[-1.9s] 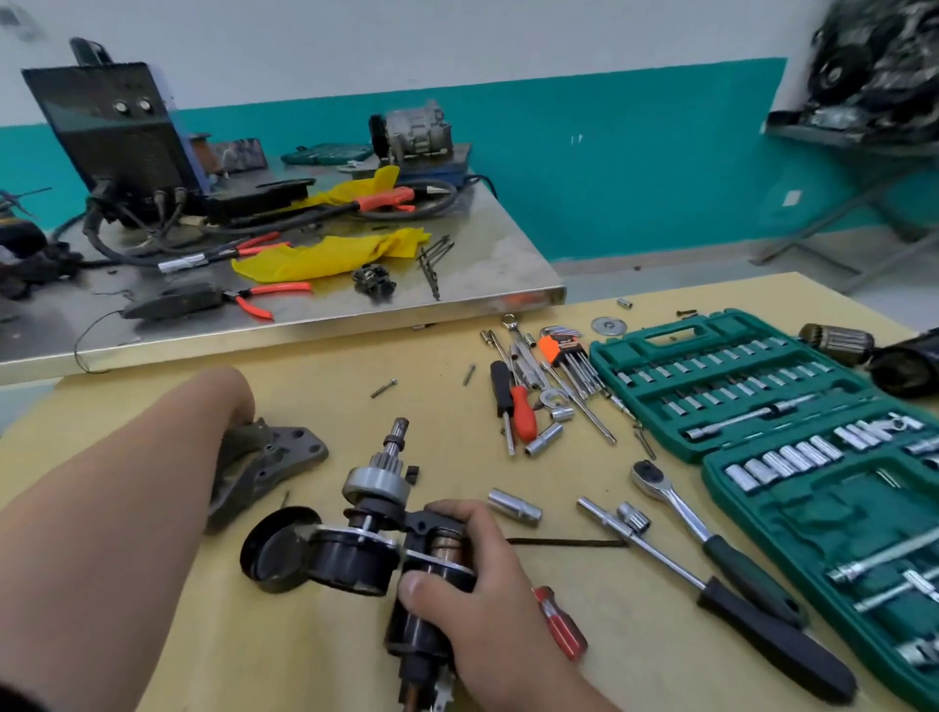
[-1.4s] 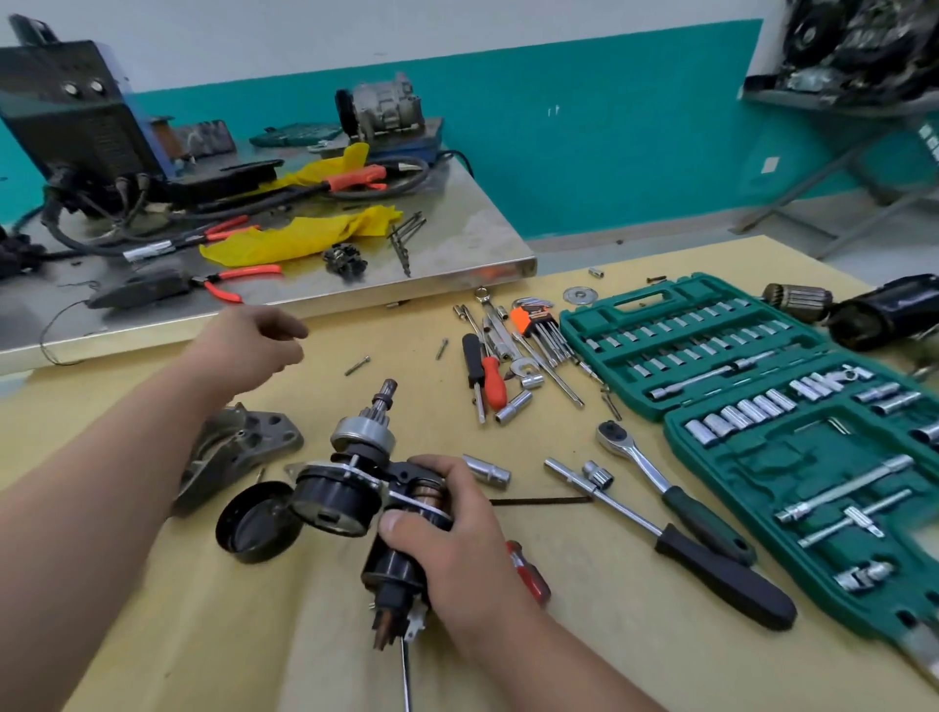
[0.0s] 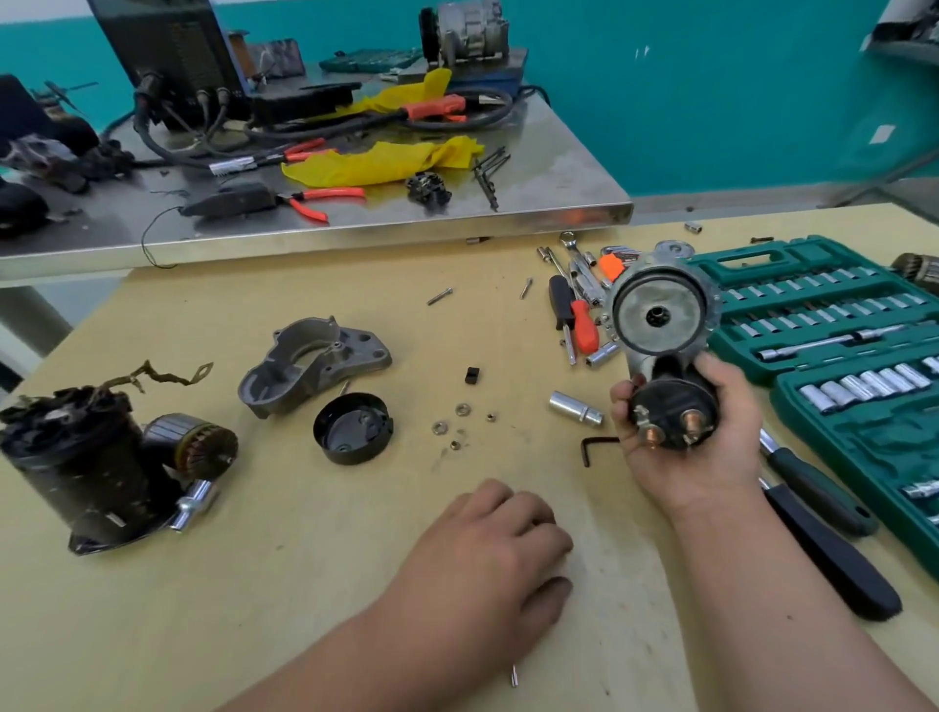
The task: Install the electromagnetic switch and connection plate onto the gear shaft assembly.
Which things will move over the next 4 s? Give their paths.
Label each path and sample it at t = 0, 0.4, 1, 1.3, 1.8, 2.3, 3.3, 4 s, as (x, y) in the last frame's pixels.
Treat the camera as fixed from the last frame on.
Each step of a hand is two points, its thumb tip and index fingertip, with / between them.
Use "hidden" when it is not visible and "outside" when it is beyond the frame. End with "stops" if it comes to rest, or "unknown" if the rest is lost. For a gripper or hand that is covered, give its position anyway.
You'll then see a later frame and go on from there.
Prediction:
starter gear shaft assembly with solenoid switch: (665, 360) (584, 388) (545, 409) (547, 410) (554, 394) (570, 391) (571, 388) (646, 364)
round black end cap: (352, 427) (352, 427) (391, 427) (410, 427) (416, 448) (415, 437) (384, 435) (365, 442)
left hand: (571, 586)/(571, 567) (525, 534)/(519, 512) (423, 439)/(413, 405) (461, 475)/(457, 471) (347, 388)/(341, 381) (425, 472)/(406, 381) (348, 387)/(388, 440) (488, 480)/(478, 421)
right hand: (682, 356)/(657, 360) (597, 386)/(593, 361) (543, 416)/(562, 376) (550, 419)/(560, 377) (565, 405)/(581, 365) (582, 392)/(600, 361) (580, 391)/(600, 359) (662, 363)/(662, 356)

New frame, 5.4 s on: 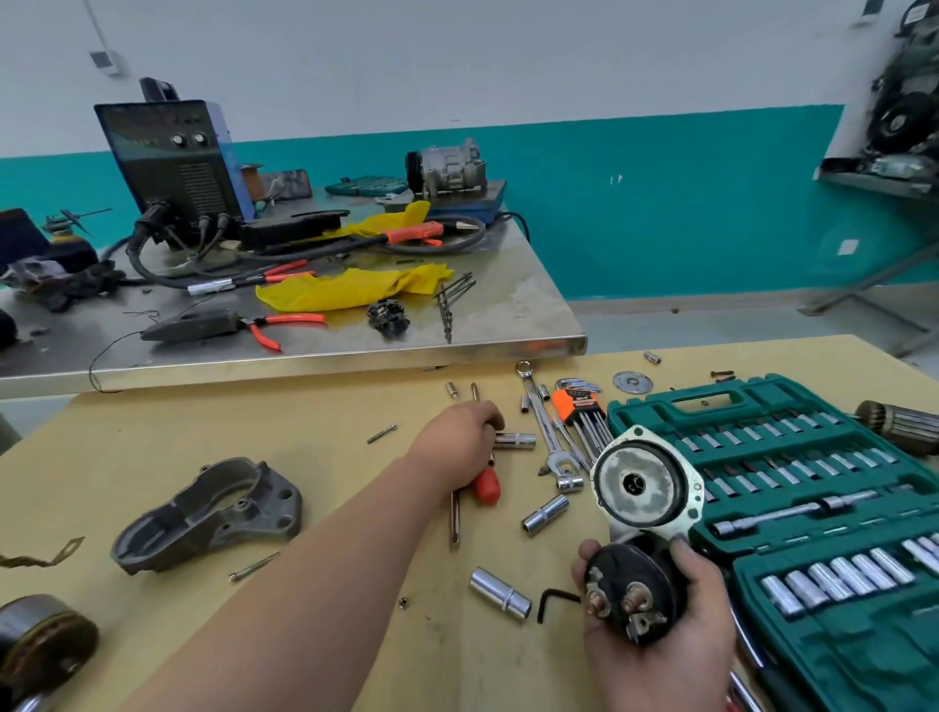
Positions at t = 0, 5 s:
starter gear shaft assembly with solenoid switch: (643, 531) (547, 567)
left hand: (480, 423)/(498, 425) (423, 486)/(442, 480)
right hand: (666, 523)/(644, 537) (560, 573)/(516, 527)

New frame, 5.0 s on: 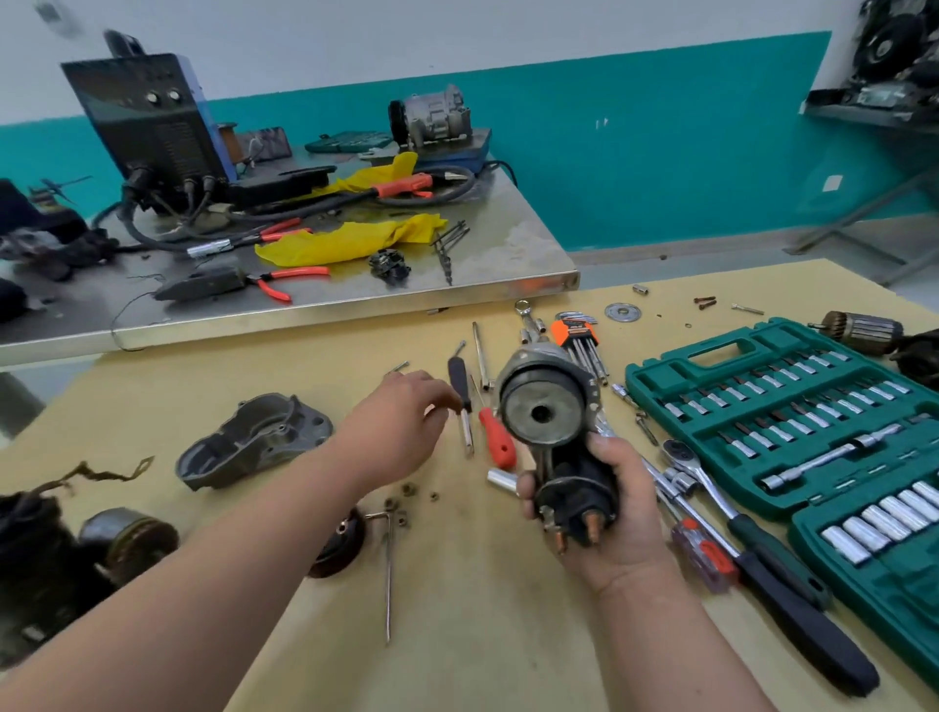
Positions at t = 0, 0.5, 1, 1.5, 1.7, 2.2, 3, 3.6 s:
starter gear shaft assembly with solenoid switch: (558, 443) (558, 444) (543, 449) (497, 455) (475, 471) (457, 497) (444, 513) (443, 514)
round black end cap: (339, 543) (330, 535) (293, 531) stops
short metal pivot pin: hidden (413, 420) (411, 435) (410, 452) (405, 466) hidden hidden hidden
left hand: (444, 401)/(460, 397) (339, 517)/(341, 493) (424, 403)/(416, 397) (404, 448)/(402, 480) (414, 480)/(409, 496) (435, 468)/(423, 472) (423, 474)/(414, 485) (422, 473)/(409, 482)
right hand: (569, 439)/(529, 420) (580, 445)/(560, 441) (556, 443)/(549, 426) (502, 466)/(521, 431) (469, 490)/(487, 447) (433, 525)/(450, 459) (415, 535)/(435, 474) (407, 541)/(423, 483)

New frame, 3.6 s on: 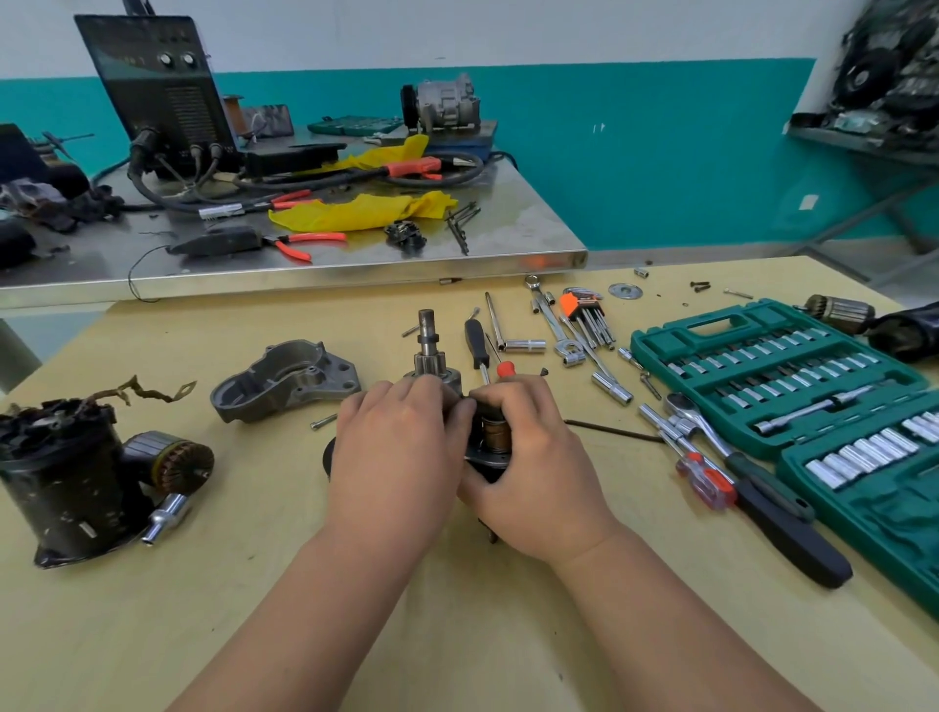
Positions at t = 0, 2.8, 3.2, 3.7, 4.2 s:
starter gear shaft assembly with solenoid switch: (481, 430) (523, 421) (485, 427) (480, 434) (464, 446)
left hand: (464, 392)/(449, 405) (573, 297)/(580, 323) (463, 393)/(454, 398) (462, 407)/(455, 413) (437, 408)/(430, 413)
right hand: (446, 455)/(467, 400) (490, 421)/(515, 384) (471, 445)/(490, 382) (455, 455)/(473, 400) (432, 467)/(445, 414)

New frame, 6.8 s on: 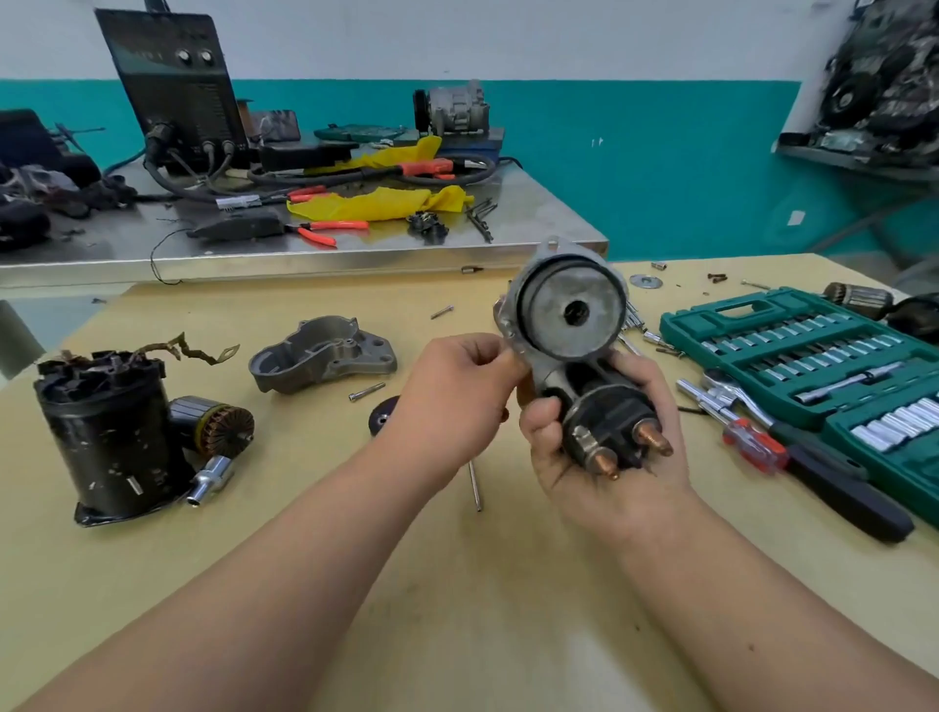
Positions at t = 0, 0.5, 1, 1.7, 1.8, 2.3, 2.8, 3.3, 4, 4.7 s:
starter gear shaft assembly with solenoid switch: (584, 360) (591, 359) (600, 357) (538, 398) (542, 399) (532, 403) (514, 411) (507, 408) (498, 423) (515, 420)
left hand: (528, 355)/(525, 393) (551, 340)/(528, 361) (527, 345)/(513, 376) (505, 326)/(464, 372) (534, 350)/(492, 386) (527, 387)/(494, 414) (507, 382)/(490, 401) (512, 402)/(473, 380) (476, 377)/(471, 356) (496, 387)/(478, 379)

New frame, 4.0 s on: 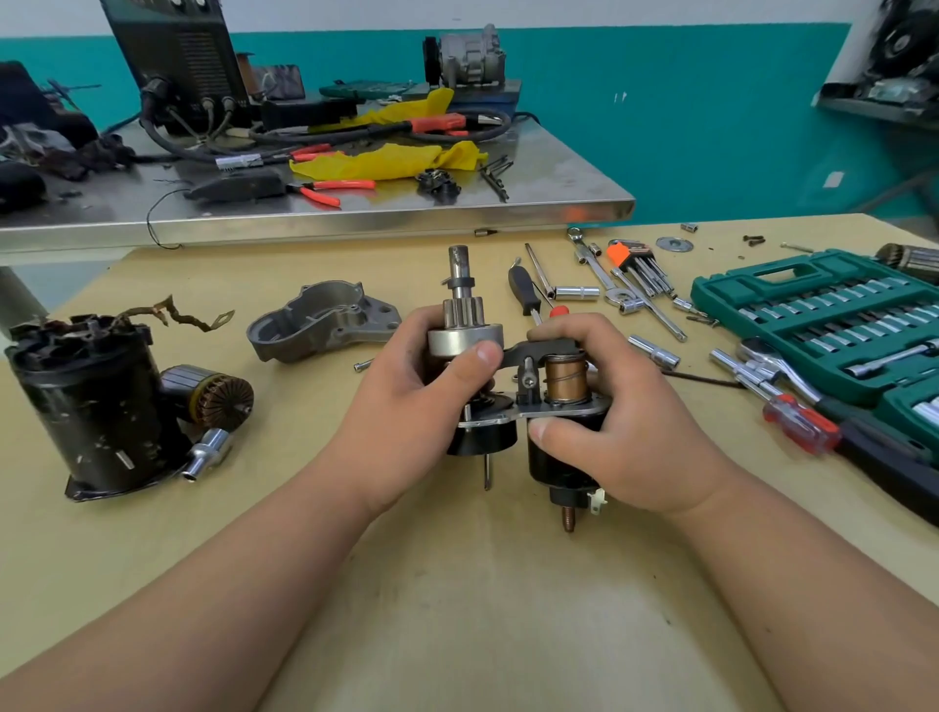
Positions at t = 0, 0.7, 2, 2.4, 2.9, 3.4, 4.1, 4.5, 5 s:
starter gear shaft assembly with solenoid switch: (516, 396) (535, 393) (533, 392) (534, 393) (534, 390) (531, 391) (524, 395) (512, 398) (520, 398)
short metal pivot pin: hidden hidden hidden hidden hidden hidden hidden (431, 325) (444, 295)
left hand: (491, 344)/(486, 321) (514, 356)/(494, 347) (501, 370)/(457, 396) (503, 368)/(462, 393) (499, 365)/(458, 391) (512, 373)/(457, 396) (491, 377)/(458, 400) (425, 334)/(438, 364) (441, 312)/(457, 335)
right hand: (520, 424)/(524, 334) (512, 422)/(515, 329) (501, 427)/(504, 335) (500, 423)/(505, 335) (501, 425)/(509, 332) (499, 428)/(499, 339) (511, 421)/(531, 347) (507, 422)/(524, 355) (527, 404)/(518, 349)

